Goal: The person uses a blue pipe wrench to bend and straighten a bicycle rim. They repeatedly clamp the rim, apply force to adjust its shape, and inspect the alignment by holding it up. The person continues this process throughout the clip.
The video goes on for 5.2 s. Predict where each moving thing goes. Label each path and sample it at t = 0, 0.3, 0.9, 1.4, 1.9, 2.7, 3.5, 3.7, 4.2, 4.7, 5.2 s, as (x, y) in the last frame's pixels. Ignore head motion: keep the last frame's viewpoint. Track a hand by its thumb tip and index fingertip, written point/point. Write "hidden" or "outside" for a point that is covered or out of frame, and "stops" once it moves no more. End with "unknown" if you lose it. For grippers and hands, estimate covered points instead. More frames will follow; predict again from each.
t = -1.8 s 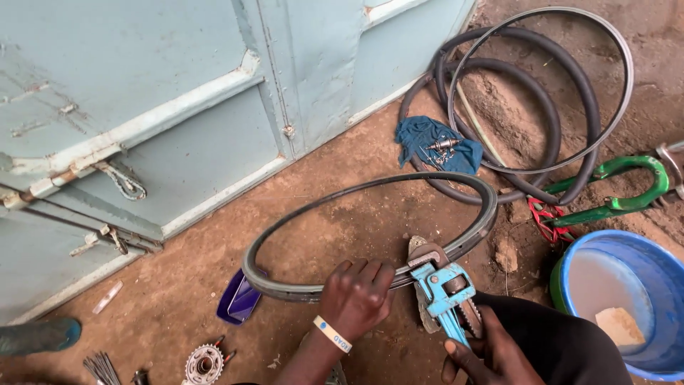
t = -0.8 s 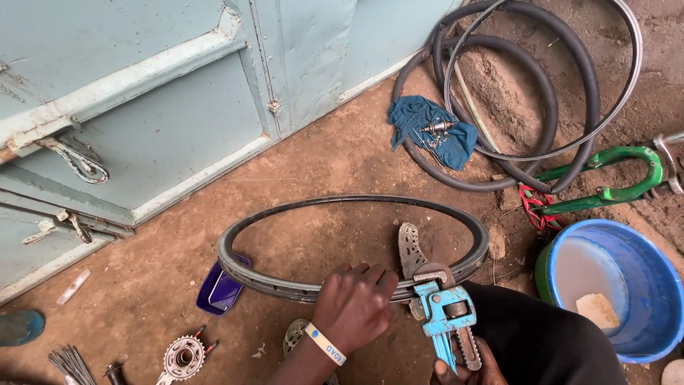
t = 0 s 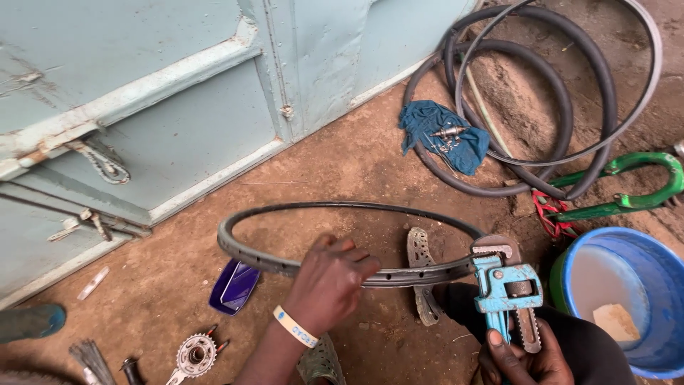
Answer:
black bicycle rim: (355, 244) (330, 248) (380, 189) (363, 236) (367, 226) (372, 160) (359, 159) (344, 165) (345, 162) (396, 165) (427, 169)
blue pipe wrench: (503, 308) (450, 285) (452, 280) (478, 279) (487, 258) (448, 153) (447, 148) (442, 157) (427, 157) (455, 152) (456, 138)
left hand: (346, 275)/(372, 276) (276, 265)/(268, 205) (387, 250)/(379, 206) (367, 212)/(362, 173) (364, 185)/(374, 165) (344, 92)/(355, 82) (350, 94)/(355, 85) (332, 95)/(338, 86) (331, 92)/(339, 83) (404, 173)/(399, 154) (458, 224)/(428, 198)
right hand: (489, 336)/(501, 329) (444, 311)/(454, 292) (443, 310)/(456, 290) (466, 305)/(481, 293) (474, 280)/(489, 270) (434, 165)/(451, 148) (435, 146)/(446, 153) (427, 152)/(441, 156) (413, 154)/(427, 151) (455, 137)/(452, 148) (444, 141)/(454, 138)

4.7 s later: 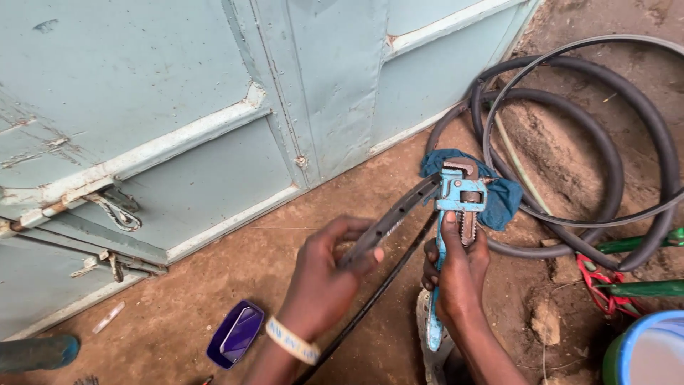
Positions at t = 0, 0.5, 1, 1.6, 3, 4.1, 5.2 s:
black bicycle rim: (376, 246) (416, 250) (414, 256) (397, 220) (356, 254) (369, 248) (360, 263)
blue pipe wrench: (453, 230) (451, 216) (443, 225) (459, 223) (414, 280) (408, 287) (390, 312)
left hand: (384, 257)/(382, 233) (445, 325)/(413, 286) (437, 335)/(422, 287) (383, 309)/(391, 275) (373, 258)/(371, 228) (363, 234)/(371, 237) (376, 255)/(375, 255)
right hand: (451, 214)/(452, 223) (436, 220)/(451, 215) (428, 225)/(441, 214) (447, 223)/(487, 206) (427, 277)/(419, 270) (419, 259)/(405, 264) (388, 283)/(395, 264)

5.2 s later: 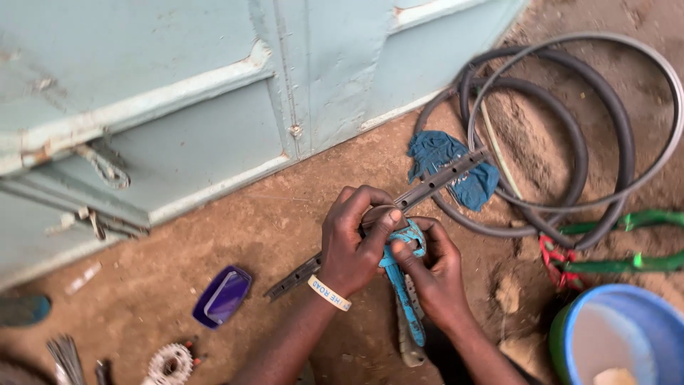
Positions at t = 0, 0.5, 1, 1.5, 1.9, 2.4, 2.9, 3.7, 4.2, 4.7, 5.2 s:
black bicycle rim: (378, 219) (358, 223) (352, 228) (346, 226) (356, 221) (363, 224) (368, 222) (367, 215) (364, 216) (367, 215) (381, 217)
blue pipe wrench: (399, 265) (376, 277) (368, 275) (386, 262) (375, 260) (383, 263) (375, 277) (367, 257) (381, 238) (372, 224) (384, 238)
left hand: (395, 211)/(391, 213) (375, 212)/(373, 207) (368, 212)/(367, 215) (369, 211)/(372, 200) (372, 207)/(379, 208) (399, 224)/(394, 215) (398, 221)/(392, 224) (380, 202)/(374, 209) (390, 212)/(374, 203) (379, 207)/(359, 218) (405, 226)/(377, 231)
right hand: (395, 242)/(400, 226) (384, 240)/(392, 248) (379, 245)/(381, 241) (402, 242)/(406, 232) (392, 241)/(384, 236) (385, 248)/(388, 243) (386, 252)/(382, 248) (387, 265)/(377, 254) (409, 244)/(397, 237) (391, 236)/(385, 226) (406, 208)/(400, 204)

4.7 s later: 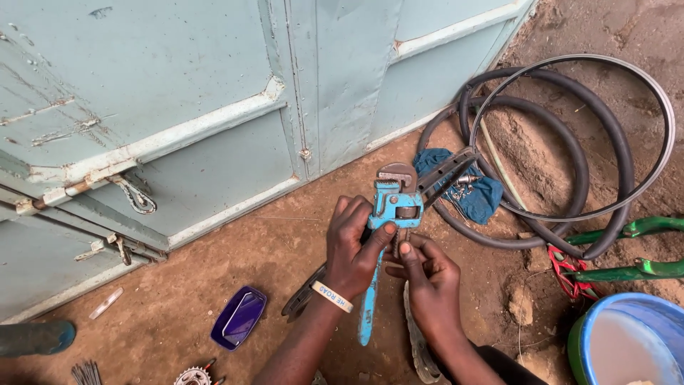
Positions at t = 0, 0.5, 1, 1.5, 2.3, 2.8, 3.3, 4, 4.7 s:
black bicycle rim: (381, 230) (393, 231) (396, 231) (396, 236) (386, 227) (402, 250) (396, 242) (396, 236) (393, 225)
blue pipe wrench: (385, 237) (398, 250) (397, 251) (404, 258) (442, 279) (530, 194) (504, 184) (498, 181) (497, 186)
left hand: (392, 222)/(373, 233) (416, 238)/(390, 244) (413, 235)/(387, 240) (422, 254)/(395, 248) (386, 236)/(384, 210) (403, 243)/(425, 239) (411, 233)/(419, 230) (406, 226)/(415, 227) (394, 208)/(401, 217)
right hand: (403, 248)/(397, 239) (415, 221)/(410, 217) (419, 232)/(417, 224) (429, 245)/(416, 235) (467, 238)/(454, 236) (575, 155)/(558, 163) (543, 154)/(547, 155) (536, 152)/(545, 149) (547, 156)/(540, 182)

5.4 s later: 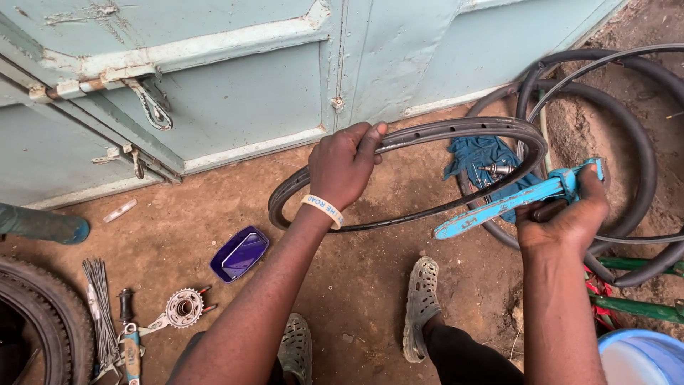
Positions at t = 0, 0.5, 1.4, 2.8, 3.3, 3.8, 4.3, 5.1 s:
black bicycle rim: (406, 174) (408, 169) (414, 174) (436, 209) (451, 212) (418, 223) (388, 261) (392, 262)
blue pipe wrench: (529, 196) (516, 195) (510, 198) (502, 212) (509, 215) (591, 263) (500, 310) (491, 323)
left hand: (383, 126)/(373, 156) (377, 137)/(377, 141) (388, 152)/(389, 157) (453, 228)/(434, 209) (462, 234)/(465, 244) (448, 235)/(428, 248) (457, 266)/(415, 262) (457, 276)/(419, 263)
right hand: (588, 167)/(578, 192) (570, 164)/(559, 180) (561, 162)/(551, 174) (528, 159)/(525, 163) (538, 161)/(531, 165) (670, 224)/(611, 236) (500, 291)/(504, 281) (474, 295)/(479, 299)

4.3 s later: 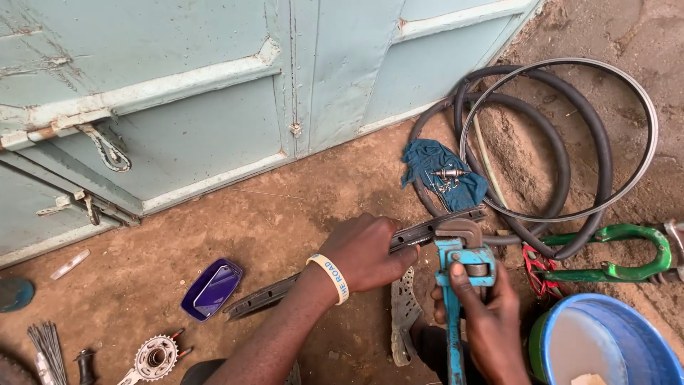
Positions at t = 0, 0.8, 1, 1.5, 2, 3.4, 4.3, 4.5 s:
black bicycle rim: (358, 260) (362, 261) (359, 265) (360, 263) (359, 262) (356, 274) (348, 269) (349, 269)
blue pipe wrench: (457, 287) (452, 300) (450, 303) (439, 304) (439, 300) (456, 306) (438, 301) (442, 298)
left hand: (416, 254)/(381, 257) (418, 262)/(385, 258) (410, 266)/(386, 265) (385, 268)/(381, 263) (395, 271)/(378, 259) (378, 281)/(385, 269) (370, 271)/(377, 263) (370, 271)/(377, 262)
right hand: (454, 270)/(457, 262) (435, 278)/(440, 281) (436, 285)/(440, 283) (426, 287)/(428, 284) (425, 282)/(422, 280) (436, 290)/(453, 311) (425, 288)/(429, 297) (432, 289)/(434, 300)

